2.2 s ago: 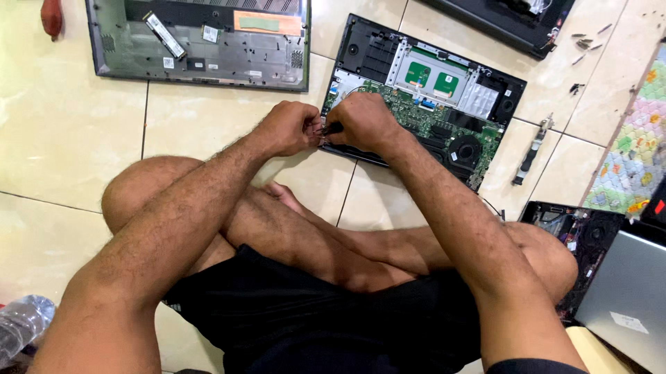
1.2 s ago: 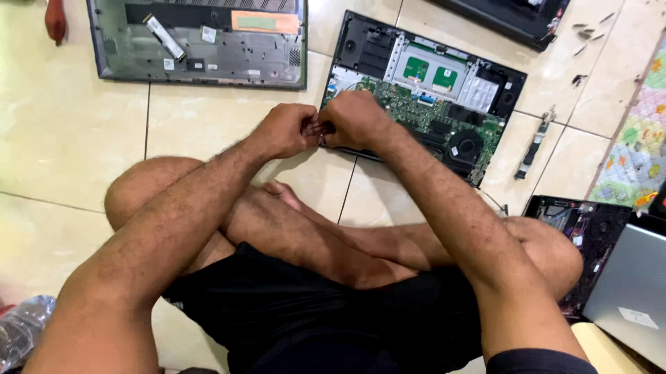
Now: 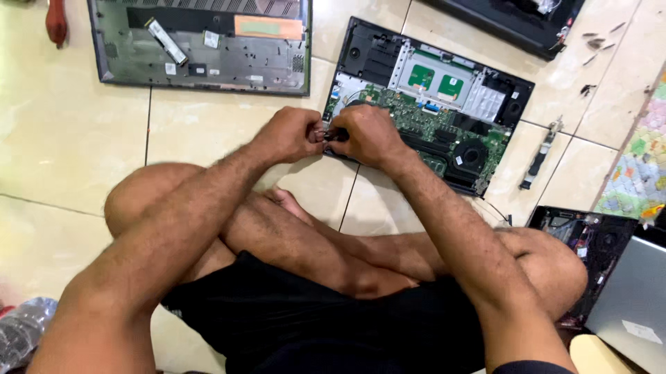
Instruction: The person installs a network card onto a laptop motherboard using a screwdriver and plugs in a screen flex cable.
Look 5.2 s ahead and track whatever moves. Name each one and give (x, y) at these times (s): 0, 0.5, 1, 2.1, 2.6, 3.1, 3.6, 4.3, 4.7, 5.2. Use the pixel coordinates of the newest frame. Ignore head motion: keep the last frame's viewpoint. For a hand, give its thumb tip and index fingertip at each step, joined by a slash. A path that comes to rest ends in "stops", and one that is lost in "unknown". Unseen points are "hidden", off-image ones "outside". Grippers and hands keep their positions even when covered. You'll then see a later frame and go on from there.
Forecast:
black tweezers: (338, 134) (368, 151) (373, 126) (366, 144) (364, 145) (389, 140) (409, 91) (414, 108) (427, 121) (413, 144)
thin white antenna cable: hidden (335, 135) (336, 132) (336, 125) (336, 125) (340, 115) (343, 109) (348, 108) (342, 111) (342, 111)
left hand: (329, 148)/(318, 137) (332, 147)/(320, 138) (331, 149)/(320, 139) (332, 148)/(321, 139) (332, 149)/(321, 140) (328, 148)/(321, 139) (358, 94)/(359, 87) (353, 99)/(356, 91) (224, 23)/(244, 11) (214, 52)/(206, 31)
right hand: (334, 143)/(333, 132) (368, 130)/(350, 117) (345, 140)/(345, 131) (338, 142)/(340, 136) (338, 142)/(338, 137) (353, 130)/(358, 134) (390, 90)/(389, 82) (392, 111)/(397, 99) (404, 123)/(409, 108) (395, 139)/(400, 123)

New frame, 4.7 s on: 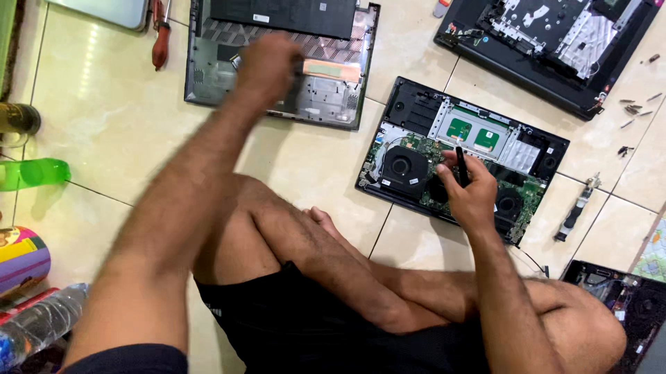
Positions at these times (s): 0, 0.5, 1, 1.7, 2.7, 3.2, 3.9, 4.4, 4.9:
black tweezers: (461, 166) (446, 186) (372, 212) (380, 215) stops
small network card with white label: (279, 80) (276, 82) (364, 72) (421, 136) (423, 146) (420, 144) stops
left hand: (293, 69)/(311, 61) (280, 90)/(276, 74) (375, 77)/(374, 59) (416, 133)/(423, 126) (410, 146)/(427, 126) (409, 150)/(417, 140) stops
right hand: (440, 166)/(445, 154) (430, 179)/(436, 166) (370, 217)/(373, 205) (431, 166)/(433, 154) (424, 157)/(431, 146) (423, 154)/(435, 140) (425, 156)/(440, 135) (426, 155)/(440, 137) (425, 155)/(427, 145)

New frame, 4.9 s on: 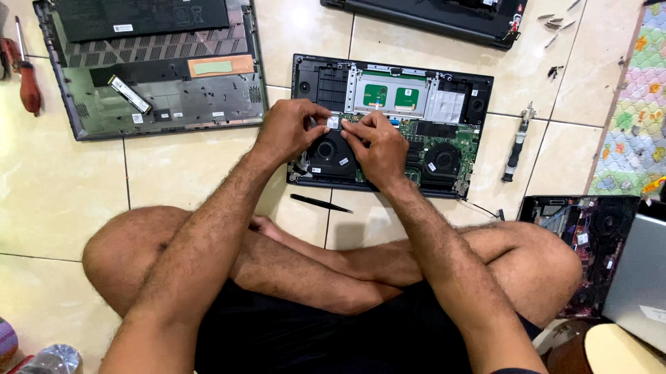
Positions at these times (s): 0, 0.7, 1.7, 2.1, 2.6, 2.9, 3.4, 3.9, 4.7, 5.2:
black and silver precision screwdriver: (518, 144) (520, 139) (405, 127) (421, 110) (427, 107) (418, 112) (409, 118) (402, 118) stops
left hand: (325, 128)/(331, 115) (318, 126)/(322, 88) (132, 111)/(132, 111) (171, 117)/(166, 113) (182, 118)/(175, 119) (268, 113)/(271, 116) (337, 122)/(337, 114) (335, 123)/(340, 119) (343, 151)/(343, 130) (351, 184)/(348, 132)
right hand: (346, 130)/(344, 120) (520, 124)/(536, 103) (386, 131)/(397, 115) (407, 112)/(410, 105) (411, 110)/(418, 97) (399, 110)/(469, 76) (394, 118)/(454, 88) (389, 116)/(445, 92) (397, 109)/(440, 90) (394, 110)/(432, 92)

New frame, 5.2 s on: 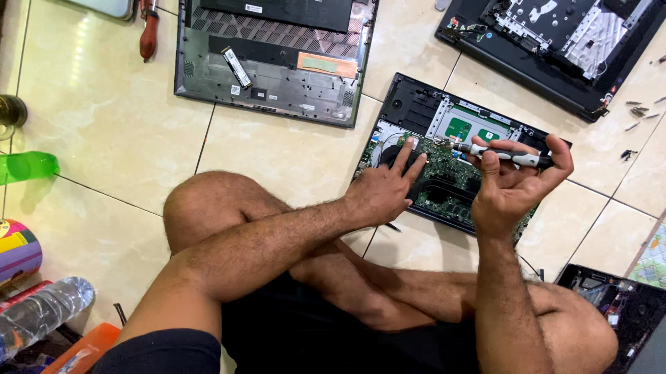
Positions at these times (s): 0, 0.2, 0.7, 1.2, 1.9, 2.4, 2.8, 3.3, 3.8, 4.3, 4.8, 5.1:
black and silver precision screwdriver: (502, 155) (502, 155) (497, 150) (447, 141) (433, 143) (420, 138) (414, 140) (407, 143) stops
thin white antenna cable: (381, 144) (381, 144) (381, 144) (381, 144) (381, 144) (381, 144) (386, 142) (392, 138) (391, 140) (394, 136) stops
left hand: (411, 204)/(423, 155) (410, 205)/(423, 155) (408, 207)/(421, 158) (411, 201)/(417, 157) (411, 200)/(417, 163) (411, 202)/(418, 163) (390, 165)/(386, 160) (394, 146)/(393, 136) (399, 148)/(403, 138) (397, 140)/(402, 139) stops
right hand: (493, 148)/(543, 142) (493, 148)/(545, 142) (497, 147)/(549, 134) (446, 139)/(465, 122) (431, 141)/(447, 122) (420, 137)/(421, 124) (412, 136)/(420, 135) (417, 145)/(410, 147) (417, 149)/(420, 148) (412, 145)/(415, 139) (412, 136)/(423, 136) (407, 144)/(408, 130)

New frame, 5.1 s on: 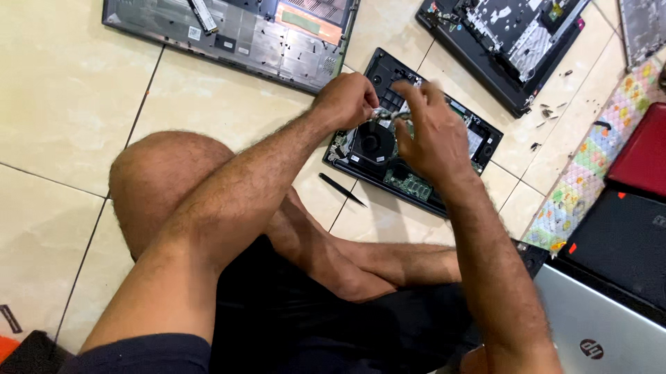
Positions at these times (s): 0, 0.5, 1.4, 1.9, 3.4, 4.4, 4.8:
black and silver precision screwdriver: (400, 116) (405, 117) (429, 116) (441, 116) (409, 118) stops
right hand: (397, 114)/(398, 100) (400, 120)/(400, 93) (402, 113)/(408, 114) (435, 107)/(433, 113) (383, 114)/(392, 114) (382, 113)/(394, 114) (388, 113)/(391, 115)

